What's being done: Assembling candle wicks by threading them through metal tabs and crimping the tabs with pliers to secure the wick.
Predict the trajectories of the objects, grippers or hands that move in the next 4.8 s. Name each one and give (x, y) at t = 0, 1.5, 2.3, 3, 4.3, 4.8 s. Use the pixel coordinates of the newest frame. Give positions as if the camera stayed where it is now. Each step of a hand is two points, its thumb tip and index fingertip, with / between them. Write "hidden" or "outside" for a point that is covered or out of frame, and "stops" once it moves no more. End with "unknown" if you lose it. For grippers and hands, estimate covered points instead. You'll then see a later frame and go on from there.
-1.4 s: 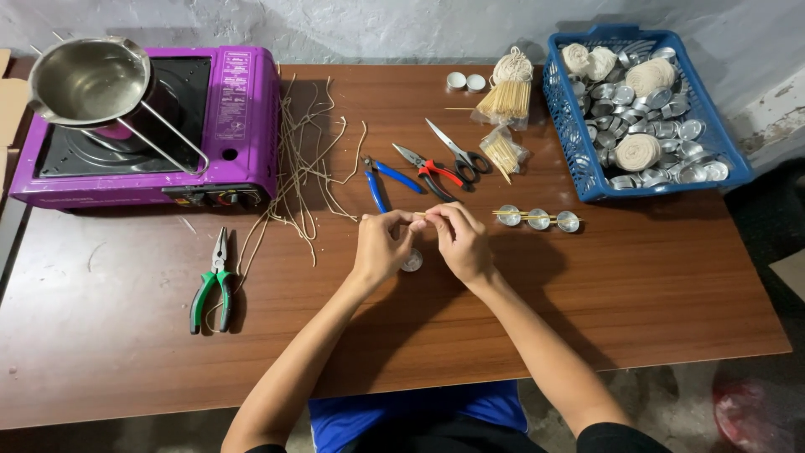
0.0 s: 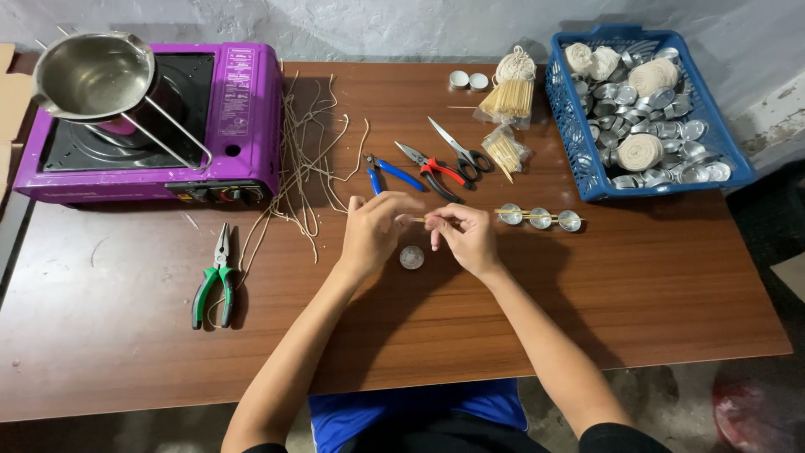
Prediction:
short waxed wick with metal tab: (420, 219) (426, 218) (439, 217) (424, 226) stops
left hand: (412, 214)/(418, 212) (427, 226)/(428, 212) (440, 232)/(442, 211) (424, 230)/(423, 224) (419, 223)/(415, 223) (421, 218)/(424, 217)
right hand: (427, 215)/(424, 219) (432, 212)/(428, 209) (442, 208)/(437, 207) (425, 225)/(425, 221) (426, 228)/(422, 227) (420, 227)/(419, 220)

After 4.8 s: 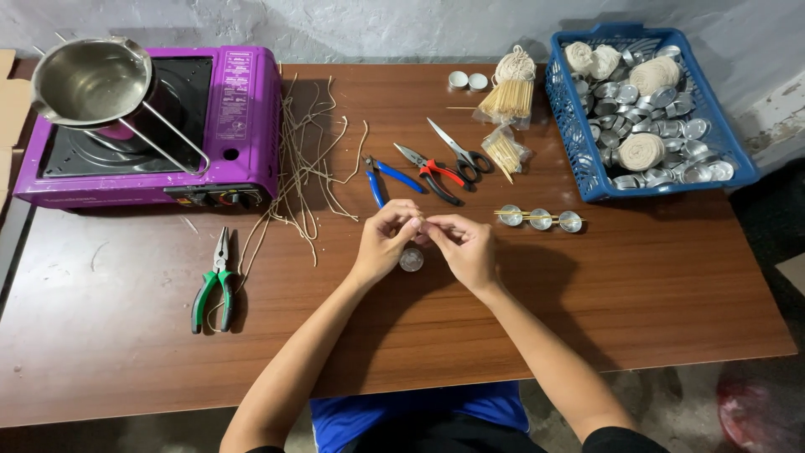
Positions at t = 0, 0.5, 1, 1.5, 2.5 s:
short waxed wick with metal tab: (420, 223) (392, 188) (395, 189) stops
red and black needle-nose pliers: (428, 167) (428, 167) (432, 168) (440, 201) (430, 219)
left hand: (421, 219)/(424, 219) (391, 195)/(395, 192) (395, 199)/(391, 187) (398, 198)/(395, 193) (396, 200)/(398, 196)
right hand: (420, 229)/(419, 221) (441, 189)/(449, 171) (437, 179)/(450, 172) (465, 205)/(464, 217) (445, 241)/(445, 226)

